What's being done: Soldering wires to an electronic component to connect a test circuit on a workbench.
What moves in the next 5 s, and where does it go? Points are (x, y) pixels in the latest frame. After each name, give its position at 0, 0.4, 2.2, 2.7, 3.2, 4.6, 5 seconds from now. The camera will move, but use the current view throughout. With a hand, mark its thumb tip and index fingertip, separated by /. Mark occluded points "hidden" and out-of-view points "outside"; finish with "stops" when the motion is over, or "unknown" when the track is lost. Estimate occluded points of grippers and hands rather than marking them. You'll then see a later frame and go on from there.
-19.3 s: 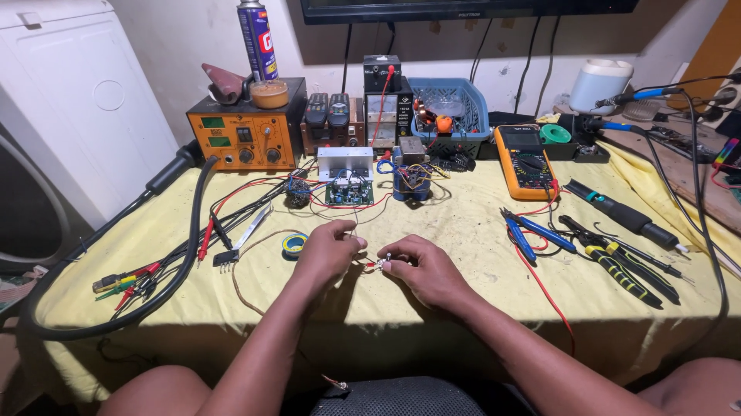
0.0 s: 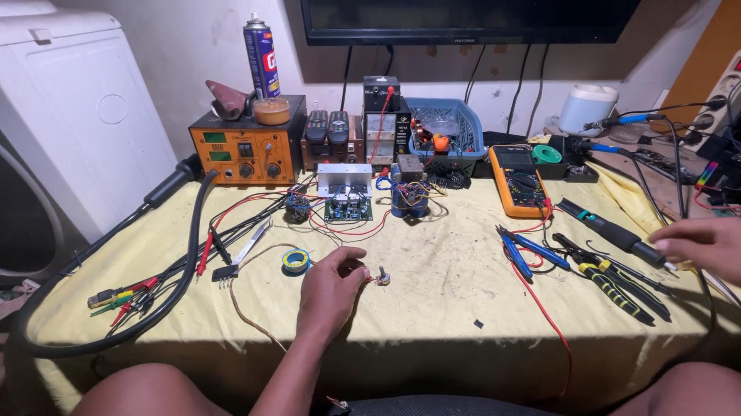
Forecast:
thin black wire: (329, 235) (329, 235) (329, 235) (329, 235) (329, 235) (344, 255) (347, 257)
left hand: (363, 272)/(365, 258) (363, 269)/(368, 263) (363, 274)/(366, 262) (363, 274)/(365, 262) (360, 265)/(356, 254) (427, 255)/(430, 256) (431, 259)/(436, 261)
right hand: (644, 246)/(633, 241) (555, 270)/(557, 247) unknown

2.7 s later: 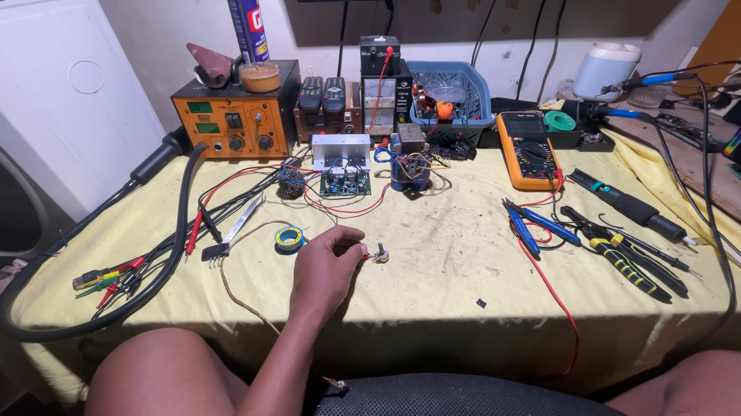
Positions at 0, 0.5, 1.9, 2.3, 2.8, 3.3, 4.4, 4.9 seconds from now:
short red wire: hidden hidden (432, 199) (423, 210) (440, 254) (460, 279) (461, 260) (466, 268)
thin black wire: (325, 211) (325, 211) (340, 231) (344, 232) (341, 234) (337, 231) (342, 228) (351, 220)
left hand: (360, 250)/(363, 238) (356, 241)/(352, 229) (428, 230)/(431, 232) (432, 235)/(438, 237) (426, 225)/(430, 225) (420, 224)/(426, 231) (422, 216)/(425, 219) (431, 219)/(433, 220)

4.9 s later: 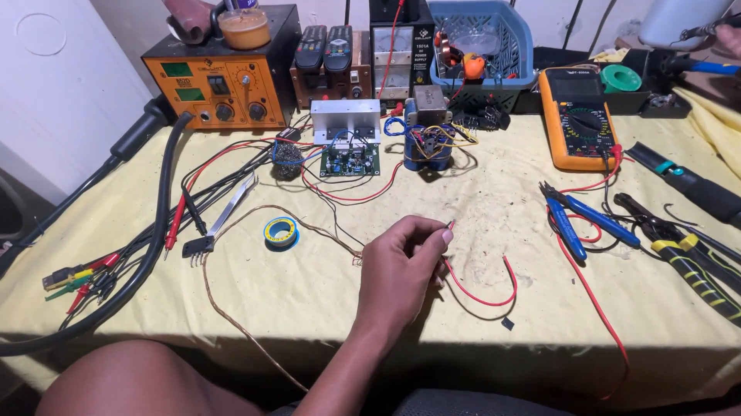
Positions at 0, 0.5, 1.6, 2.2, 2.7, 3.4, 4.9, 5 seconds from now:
blue-handled soldering iron: hidden hidden (602, 279) (600, 284) (599, 285) (602, 273) (544, 388) (586, 373)
short red wire: (486, 303) (489, 321) (469, 330) (465, 334) (463, 336) (461, 348) (453, 338) (471, 327)
thin black wire: (343, 230) (340, 239) (338, 246) (338, 245) (338, 245) (337, 246) (313, 223) (313, 223)
left hand: (444, 235)/(447, 234) (448, 249)/(450, 253) (449, 249)/(446, 263) (448, 248)/(446, 267) (447, 247)/(445, 264) (443, 246)/(443, 259) (375, 223)/(385, 231) (375, 224)/(386, 231)

